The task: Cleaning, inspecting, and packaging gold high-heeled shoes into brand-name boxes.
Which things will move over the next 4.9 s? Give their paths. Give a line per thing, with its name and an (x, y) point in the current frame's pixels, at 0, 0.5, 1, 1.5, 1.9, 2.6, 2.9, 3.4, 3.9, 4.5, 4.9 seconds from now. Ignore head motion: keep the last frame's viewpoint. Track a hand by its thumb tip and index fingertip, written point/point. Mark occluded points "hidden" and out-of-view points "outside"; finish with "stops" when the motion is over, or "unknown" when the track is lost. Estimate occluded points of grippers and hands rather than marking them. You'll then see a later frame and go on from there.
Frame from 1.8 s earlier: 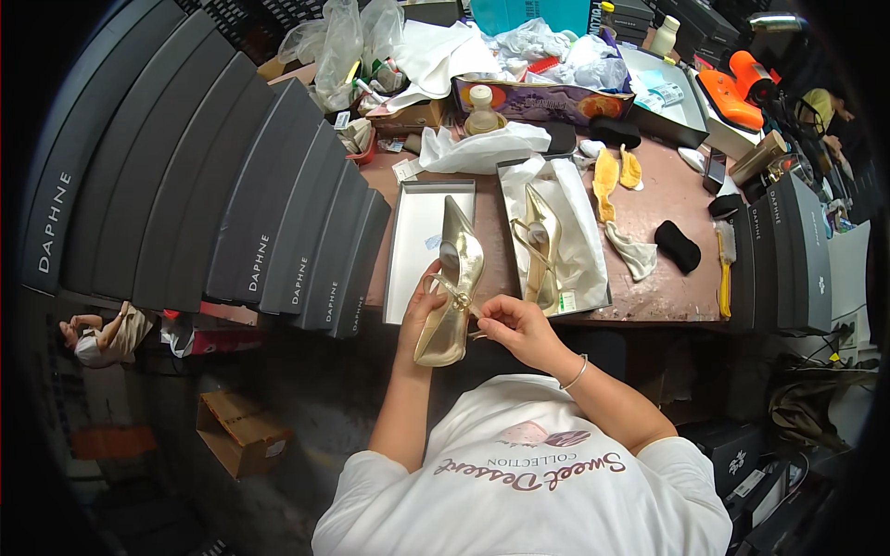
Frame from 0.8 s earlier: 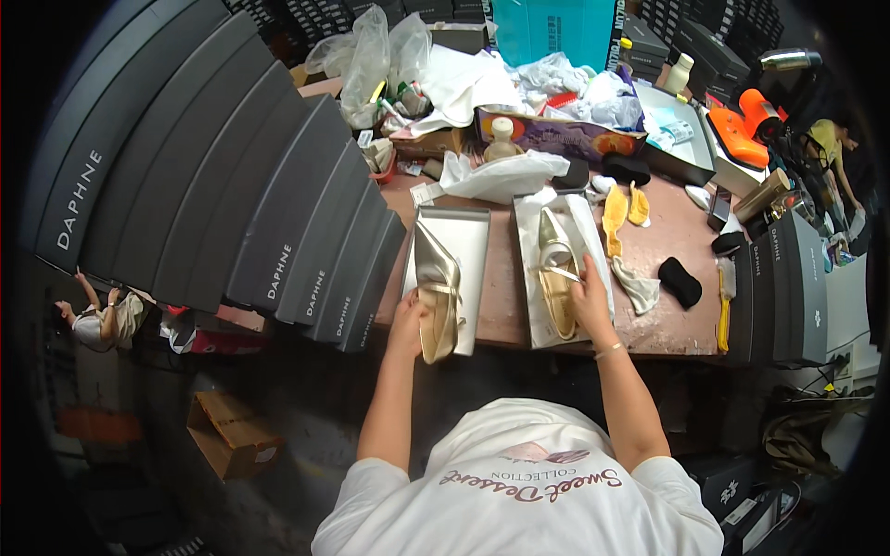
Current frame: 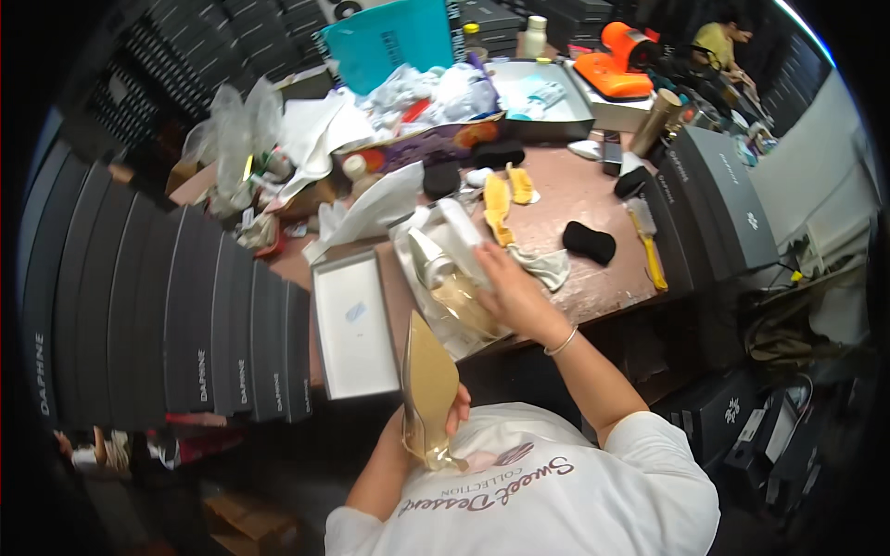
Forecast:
gold high-heeled shoe: (430, 392) (446, 397) (429, 384) (438, 374) (414, 375) (384, 368) (401, 412) (391, 413) (399, 402) (406, 415) (401, 411)
gold high-heeled shoe: (453, 285) (436, 280) stops
yellow cleaning rag: (498, 220) (498, 220) (507, 209) (487, 218) (408, 163) (403, 302) (420, 342) (408, 366) (415, 346) (419, 364) (417, 366)
left hand: (440, 387)/(464, 399) (424, 362)/(453, 343) (403, 347)/(441, 330) (436, 334)/(455, 325) (396, 333)/(431, 329) (340, 341)/(381, 311) (368, 383)/(406, 355) (350, 383)/(391, 356) (363, 371)/(399, 356) (373, 385)/(412, 367) (364, 383)/(401, 353)
right hand: (471, 305)/(470, 262) (438, 352)/(429, 308) (503, 217)/(501, 204) (493, 206)/(479, 211) (407, 171)/(404, 172) (410, 306)/(403, 293) (423, 347)/(408, 322) (421, 393)/(412, 361) (422, 339)/(415, 343) (416, 358)/(418, 348) (417, 373)/(413, 347)

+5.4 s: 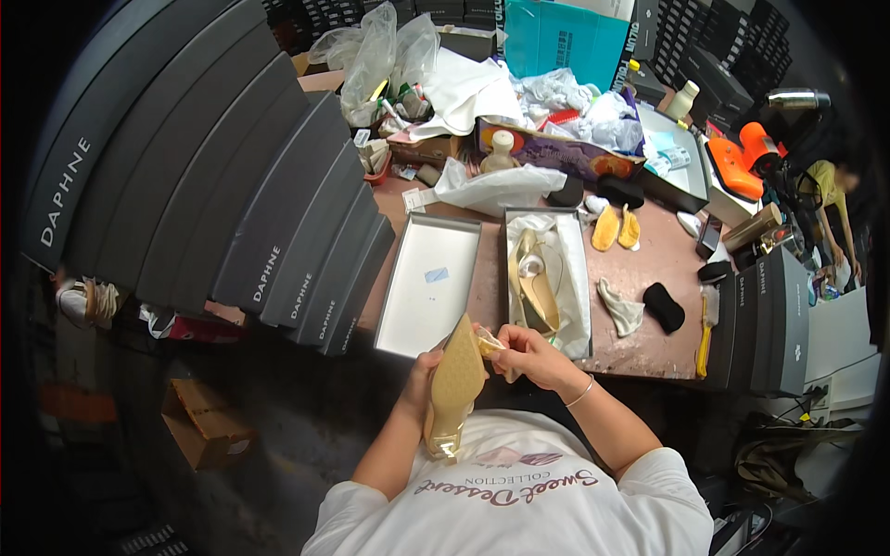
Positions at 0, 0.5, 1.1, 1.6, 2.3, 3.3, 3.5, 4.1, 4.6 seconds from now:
gold high-heeled shoe: (455, 386) (436, 348) (445, 376) (453, 386) (428, 370) (483, 408) (483, 411) (496, 418) (490, 415)
yellow cleaning rag: (489, 345) (507, 124) (542, 122) (587, 202) hidden (449, 419) (463, 412) (488, 365) (480, 344)
small clear bottle with white cap: (501, 153) (501, 153) (514, 151) (557, 163) (498, 152) stops
left hand: (436, 349)/(475, 333) (439, 330)/(474, 319) (457, 344)/(489, 337) (459, 351)/(495, 344) (425, 335)/(461, 321) (446, 363)/(485, 368) stops
right hand: (493, 351)/(501, 350) (511, 138)/(507, 124) (540, 141)/(549, 117) (597, 189)/(595, 190) (506, 189)/(503, 178) (470, 410)/(468, 406) (478, 410)/(482, 405) (479, 418)/(480, 412) (460, 426)/(466, 421)

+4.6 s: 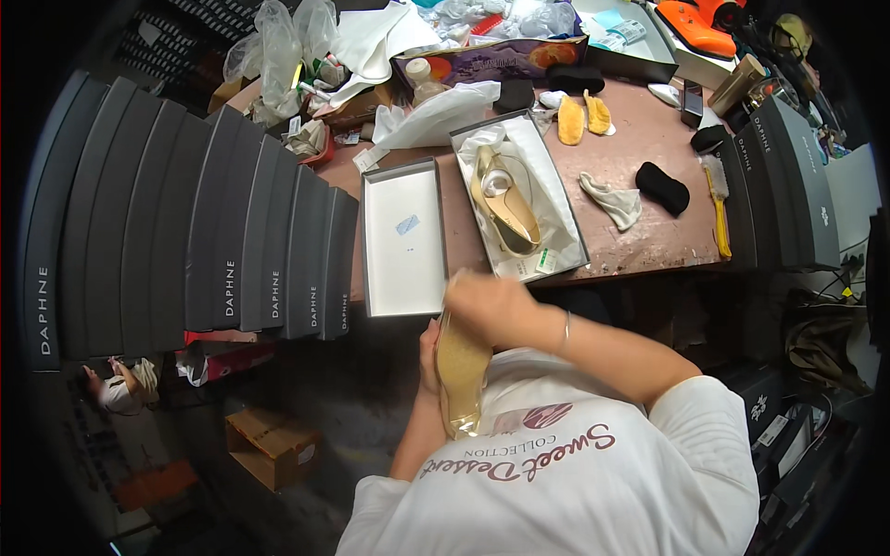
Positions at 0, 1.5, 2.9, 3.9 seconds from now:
gold high-heeled shoe: (462, 361) (471, 358) (410, 238) (410, 238)
gold high-heeled shoe: (503, 202) (503, 202) (465, 269) (479, 362)
yellow cleaning rag: (456, 282) (488, 292) (532, 162) (485, 336)
left hand: (426, 317)/(472, 299) (434, 317)/(484, 302) (366, 297)/(382, 282) (461, 317)/(489, 293)
right hand: (460, 375)/(464, 368) (492, 345)/(496, 338) (549, 149)/(542, 155) (496, 360)/(497, 354)

